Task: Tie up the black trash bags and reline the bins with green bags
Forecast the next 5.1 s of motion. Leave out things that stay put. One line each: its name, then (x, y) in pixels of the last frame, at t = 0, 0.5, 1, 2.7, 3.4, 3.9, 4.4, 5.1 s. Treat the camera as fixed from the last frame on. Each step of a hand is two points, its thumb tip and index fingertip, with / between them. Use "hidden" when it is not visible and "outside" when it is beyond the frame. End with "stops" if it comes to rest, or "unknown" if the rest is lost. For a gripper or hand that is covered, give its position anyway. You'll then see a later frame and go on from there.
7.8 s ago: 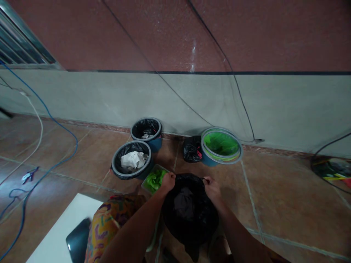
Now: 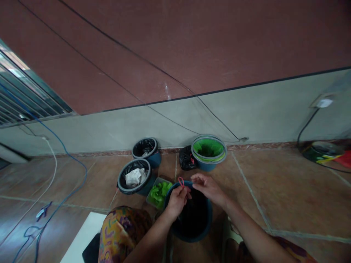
left hand: (190, 187)/(191, 193) (183, 184)/(185, 191) (182, 186)/(182, 189) (179, 187)/(181, 194) (197, 210)/(195, 212) (190, 196)/(190, 206) unknown
right hand: (192, 189)/(189, 185) (186, 202)/(183, 203) (185, 190)/(185, 197) (192, 187)/(195, 194) (184, 190)/(185, 195) (185, 196)/(184, 200) (194, 197)/(199, 202) (191, 193)/(186, 196)

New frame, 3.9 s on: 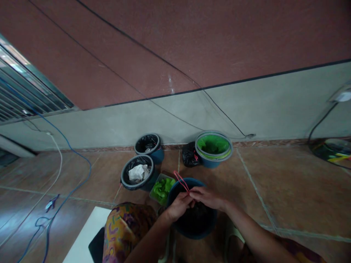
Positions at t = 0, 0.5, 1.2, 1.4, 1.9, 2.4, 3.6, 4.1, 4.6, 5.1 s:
right hand: (189, 194)/(189, 197) (199, 195)/(204, 200) (195, 191)/(190, 194) (195, 196)/(189, 196) (194, 195)/(190, 196) (195, 188)/(194, 193) (193, 186)/(192, 189) (189, 194)/(190, 197) (191, 197)/(186, 195) (194, 199)/(193, 202)

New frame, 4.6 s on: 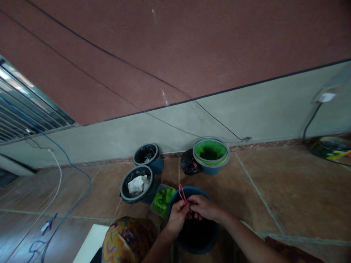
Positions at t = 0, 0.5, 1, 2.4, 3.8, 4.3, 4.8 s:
black trash bag with red drawstring: (196, 229) (193, 224) (193, 222) (196, 228) (188, 216) (187, 214) (176, 194)
left hand: (192, 203)/(191, 209) (191, 210)/(189, 210) (191, 214)/(189, 212) (189, 206)/(188, 209) unknown
right hand: (190, 208)/(186, 206) (194, 209)/(193, 213) (196, 209)/(191, 211) unknown

